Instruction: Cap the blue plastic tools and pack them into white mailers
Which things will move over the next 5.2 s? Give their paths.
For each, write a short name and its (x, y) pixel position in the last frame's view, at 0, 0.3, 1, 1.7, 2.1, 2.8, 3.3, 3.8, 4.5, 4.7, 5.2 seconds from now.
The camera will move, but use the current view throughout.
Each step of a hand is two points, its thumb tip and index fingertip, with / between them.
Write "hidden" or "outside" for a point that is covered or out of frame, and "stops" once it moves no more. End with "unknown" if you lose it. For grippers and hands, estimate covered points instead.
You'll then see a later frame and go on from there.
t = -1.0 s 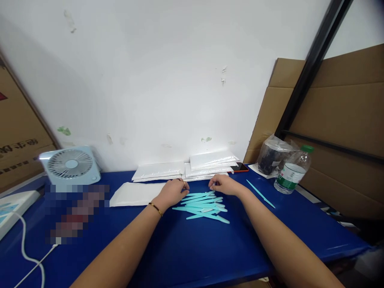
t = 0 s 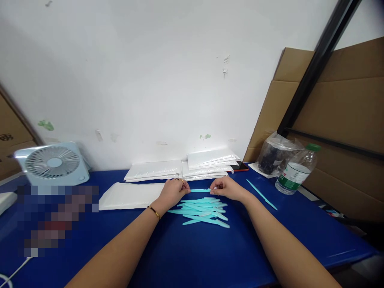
left hand: (190, 191)/(188, 192) (186, 189)/(185, 190) (189, 188)/(186, 189) (190, 190)/(188, 191) (198, 205)/(195, 205) (200, 203)/(196, 202) (189, 192)/(186, 194) (198, 207)/(196, 209) (192, 194)/(191, 191) (196, 204)/(194, 199) (193, 199)/(189, 201)
right hand: (211, 193)/(211, 191) (217, 190)/(216, 188) (219, 190)/(222, 188) (217, 190)/(219, 189) (215, 205)/(216, 203) (219, 209)/(220, 203) (218, 193)/(221, 193) (216, 201)/(216, 202) (222, 195)/(222, 192) (218, 204)/(218, 200) (222, 203)/(223, 199)

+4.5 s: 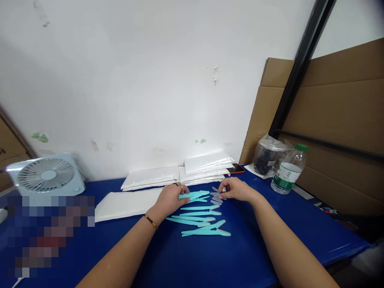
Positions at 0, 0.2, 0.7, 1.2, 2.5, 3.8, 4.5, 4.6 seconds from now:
bunch of blue plastic tools: (202, 219) (202, 219) (202, 219) (202, 219) (202, 219) (202, 219) (200, 206) (202, 208)
left hand: (190, 199)/(189, 196) (194, 209)/(193, 204) (191, 205)/(188, 206) (195, 216)/(192, 215) (192, 221)/(189, 217) (206, 236)/(201, 230) (208, 225)/(203, 197) (211, 230)/(205, 201)
right hand: (220, 199)/(220, 195) (216, 208)/(216, 204) (220, 206)/(221, 203) (217, 221)/(217, 215) (208, 217)/(209, 212) (224, 227)/(223, 221) (219, 187)/(218, 188) (217, 188)/(216, 188)

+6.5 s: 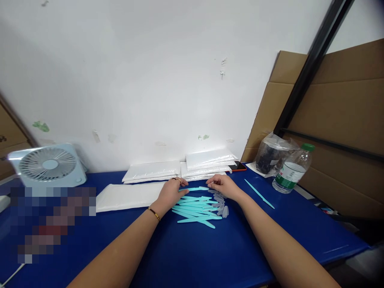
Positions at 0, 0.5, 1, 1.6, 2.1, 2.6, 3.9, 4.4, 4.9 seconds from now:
left hand: (189, 190)/(188, 188) (189, 193)/(187, 195) (189, 191)/(187, 193) (189, 197)/(188, 198) (188, 183)/(188, 191) (188, 183)/(187, 192) (189, 194)/(187, 199) (187, 182)/(183, 192) (187, 181)/(183, 193)
right hand: (209, 186)/(207, 185) (214, 195)/(214, 193) (210, 192)/(211, 192) (221, 199)/(221, 196) (213, 185)/(212, 185) (210, 187)/(209, 185) (217, 192)/(217, 194) (216, 184)/(214, 183) (213, 186)/(211, 187)

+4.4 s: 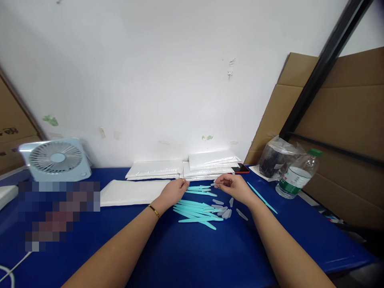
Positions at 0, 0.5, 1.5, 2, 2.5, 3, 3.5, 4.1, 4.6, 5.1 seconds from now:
left hand: (189, 181)/(185, 191) (190, 180)/(184, 192) (191, 196)/(189, 197) (193, 193)/(193, 193) (192, 201)/(193, 203) (193, 196)/(191, 202) (196, 210)/(196, 210) (189, 191)/(190, 196) (194, 194)/(194, 198) (191, 191)/(192, 196)
right hand: (218, 185)/(217, 184) (215, 187)/(214, 187) (216, 198)/(216, 197) (209, 196)/(209, 195) (216, 205)/(216, 203) (211, 200)/(210, 200) (231, 203)/(229, 201) (213, 193)/(212, 194) (208, 196)/(207, 197) (213, 194)/(215, 198)

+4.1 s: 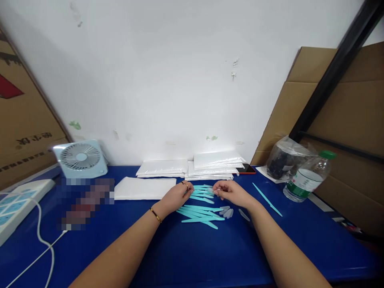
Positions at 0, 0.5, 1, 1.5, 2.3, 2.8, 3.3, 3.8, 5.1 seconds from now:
left hand: (192, 189)/(193, 193) (196, 192)/(197, 196) (194, 189)/(195, 194) (198, 200)/(200, 195) (192, 192)/(191, 196) (190, 188)/(189, 193) (192, 188)/(191, 192) (189, 185)/(189, 190) (195, 195)/(194, 196)
right hand: (214, 192)/(214, 193) (210, 194)/(209, 196) (215, 193)/(217, 197) (231, 201)/(228, 199) (225, 196)/(225, 196) (221, 192)/(219, 194) (217, 192)/(214, 193) (217, 189)/(214, 190) (212, 197)/(213, 198)

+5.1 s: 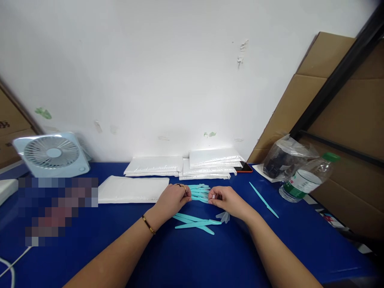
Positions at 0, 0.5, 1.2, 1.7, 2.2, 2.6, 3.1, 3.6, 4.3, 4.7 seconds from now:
blue plastic tool: (198, 226) (198, 226) (198, 226) (198, 226) (198, 226) (198, 226) (198, 226) (195, 205) (200, 195) (202, 195)
blue plastic tool: (192, 226) (192, 226) (192, 226) (192, 226) (196, 212) (199, 207) (196, 202) hidden hidden hidden
blue plastic tool: (199, 220) (201, 221) (202, 203) (200, 203) hidden hidden hidden hidden hidden hidden
clear plastic cap: hidden hidden (240, 223) (240, 223) (240, 223) (240, 223) (240, 223) (233, 217) (216, 191) (219, 190)
clear plastic cap: hidden (228, 221) (228, 221) (228, 221) (223, 216) (213, 209) hidden hidden hidden hidden
left hand: (190, 198)/(189, 200) (199, 224)/(196, 217) (193, 203)/(190, 207) (192, 201)/(190, 203) (191, 213)/(191, 212) (192, 205)/(188, 210) (194, 206)/(194, 203) (194, 208)/(192, 209) (196, 198)/(194, 198) (196, 198)/(194, 198)
right hand: (209, 200)/(209, 202) (223, 217)/(222, 213) (217, 205)/(219, 206) (214, 203)/(216, 204) (226, 219)/(225, 215) (217, 210)/(216, 211) (223, 206)/(220, 207) (235, 220)/(233, 219) (220, 190)/(220, 189) (225, 189)/(224, 189)

